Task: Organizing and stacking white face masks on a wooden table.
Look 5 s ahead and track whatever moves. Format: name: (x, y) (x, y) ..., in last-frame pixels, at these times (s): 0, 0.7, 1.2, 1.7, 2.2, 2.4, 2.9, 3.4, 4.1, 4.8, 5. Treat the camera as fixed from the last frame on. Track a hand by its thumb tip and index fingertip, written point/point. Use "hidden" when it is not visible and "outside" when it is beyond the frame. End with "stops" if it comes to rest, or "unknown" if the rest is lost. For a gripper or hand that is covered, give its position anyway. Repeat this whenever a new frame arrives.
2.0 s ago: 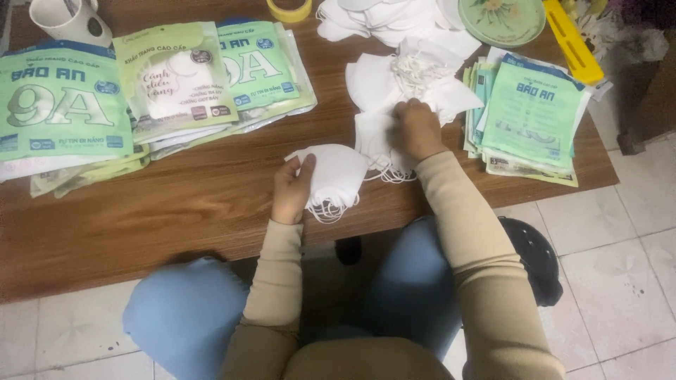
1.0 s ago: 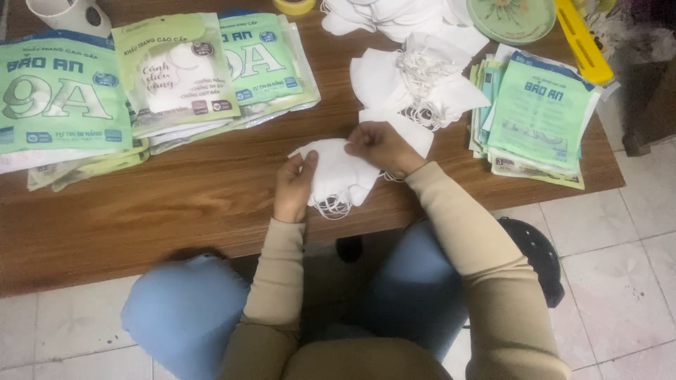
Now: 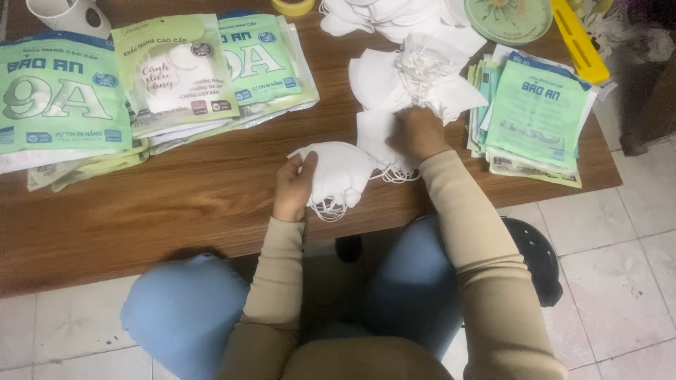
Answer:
stack of white face masks: (335, 173) (332, 170) (321, 170) (330, 169) (334, 166) (334, 167) (333, 167) (332, 167) (327, 172) (337, 169) (338, 165)
white face mask: (380, 136) (380, 109) (345, 153) (336, 163) (337, 162) (336, 163) (336, 164) (334, 164) hidden hidden hidden
white face mask: hidden hidden hidden hidden (383, 139) (383, 139) (383, 138) (393, 120) (347, 175) (349, 168) (342, 162)
left hand: (311, 153)/(314, 154) (313, 152)/(314, 143) (301, 149)/(307, 146) (306, 150)/(310, 148) (303, 149)/(306, 147) (302, 150)/(306, 147) (303, 151)/(306, 147) (304, 151)/(306, 148) (311, 156)/(320, 158) (336, 168)/(337, 150) (327, 164)/(327, 148)
right hand: (392, 141)/(398, 121) (397, 98)/(402, 91) (356, 138)/(355, 134) (343, 150)/(345, 141) (389, 144)/(398, 119) (387, 144)/(398, 122) (389, 142)/(393, 121) (406, 101)/(406, 95) (346, 159)/(349, 150) (350, 155)/(353, 143) (389, 129)/(386, 120)

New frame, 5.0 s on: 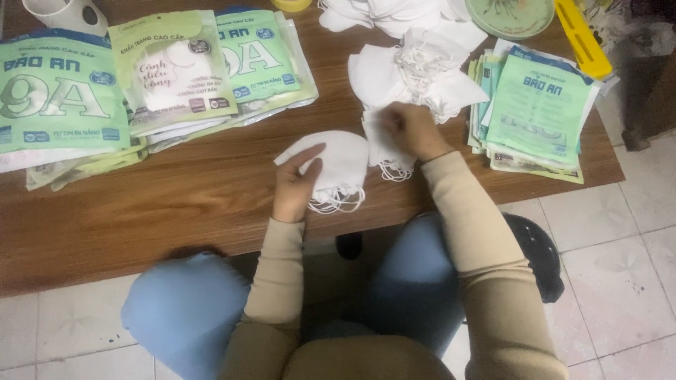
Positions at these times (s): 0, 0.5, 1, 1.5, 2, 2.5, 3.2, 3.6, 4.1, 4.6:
white face mask: (381, 142) (382, 135) (367, 128) (338, 168) (337, 167) (335, 163) hidden hidden hidden hidden
white face mask: hidden hidden hidden hidden (382, 135) (384, 129) (345, 159) (346, 164) (343, 167) (356, 137)
left hand: (324, 163)/(324, 147) (318, 162)/(318, 148) (317, 166)/(317, 153) (308, 155)/(309, 157) (308, 155)/(309, 157) (311, 155)/(312, 150) (308, 157)/(319, 156) (314, 159)/(324, 156) (317, 161)/(321, 151) (309, 155)/(312, 145)
right hand: (386, 126)/(383, 118) (402, 139)/(401, 119) (380, 123)/(383, 114) (340, 158)/(342, 146) (396, 135)/(394, 113) (398, 115)/(400, 105) (354, 138)/(354, 124) (348, 144)/(347, 133) (344, 150)/(341, 134) (364, 121)/(363, 109)

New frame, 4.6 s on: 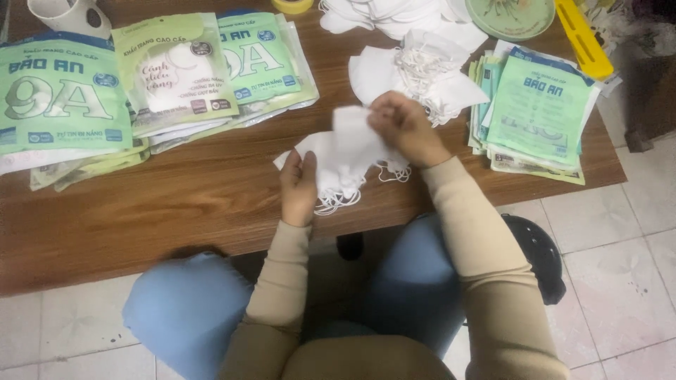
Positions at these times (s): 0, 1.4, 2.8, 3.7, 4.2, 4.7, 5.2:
white face mask: (359, 137) (336, 161) hidden hidden hidden hidden hidden
white face mask: hidden (382, 139) (339, 166) (338, 165) hidden hidden hidden
white face mask: hidden hidden (387, 140) (379, 120) (348, 160) (346, 169) (330, 159)
white face mask: hidden hidden hidden hidden hidden (394, 123) (387, 140)
left hand: (312, 155)/(315, 145) (307, 159)/(311, 142) (311, 152)/(313, 153) (309, 155)/(312, 149) (315, 154)/(322, 153) (315, 156)/(323, 153) (288, 151)/(296, 144)
right hand: (367, 122)/(366, 109) (392, 138)/(391, 115) (391, 139)/(400, 115) (391, 108)/(393, 101) (350, 151)/(350, 143) (345, 157)/(345, 150) (390, 134)/(398, 118)

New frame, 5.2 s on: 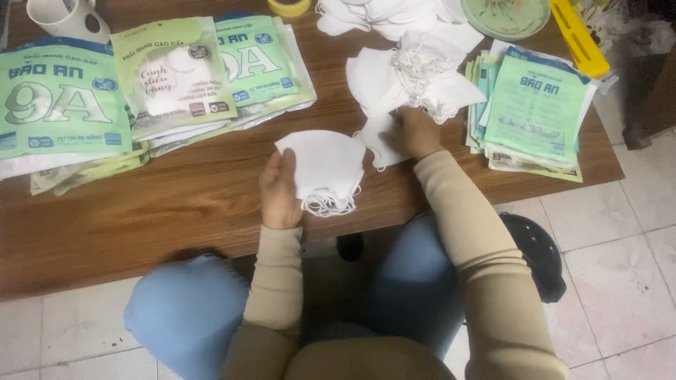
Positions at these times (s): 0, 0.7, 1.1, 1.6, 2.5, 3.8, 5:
stack of white face masks: (324, 166) (323, 167) (318, 169) (323, 173) (267, 169) (319, 166) (316, 167)
white face mask: (383, 140) (381, 128) (365, 142) (340, 174) hidden hidden hidden
bunch of white face masks: hidden hidden hidden hidden (309, 187) (374, 111) (374, 111)
white face mask: hidden hidden hidden hidden hidden (408, 112) (360, 145)
left hand: (284, 153)/(293, 146) (287, 154)/(291, 144) (289, 151)/(294, 145) (304, 157)/(312, 155) (248, 153)/(255, 145) (285, 153)/(291, 148) (295, 154)/(299, 149)
right hand: (387, 135)/(394, 119) (384, 123)/(388, 115) (361, 143)/(362, 106) (340, 158)/(340, 149) (322, 181)/(331, 144) (418, 109)/(426, 92) (366, 129)/(368, 118)

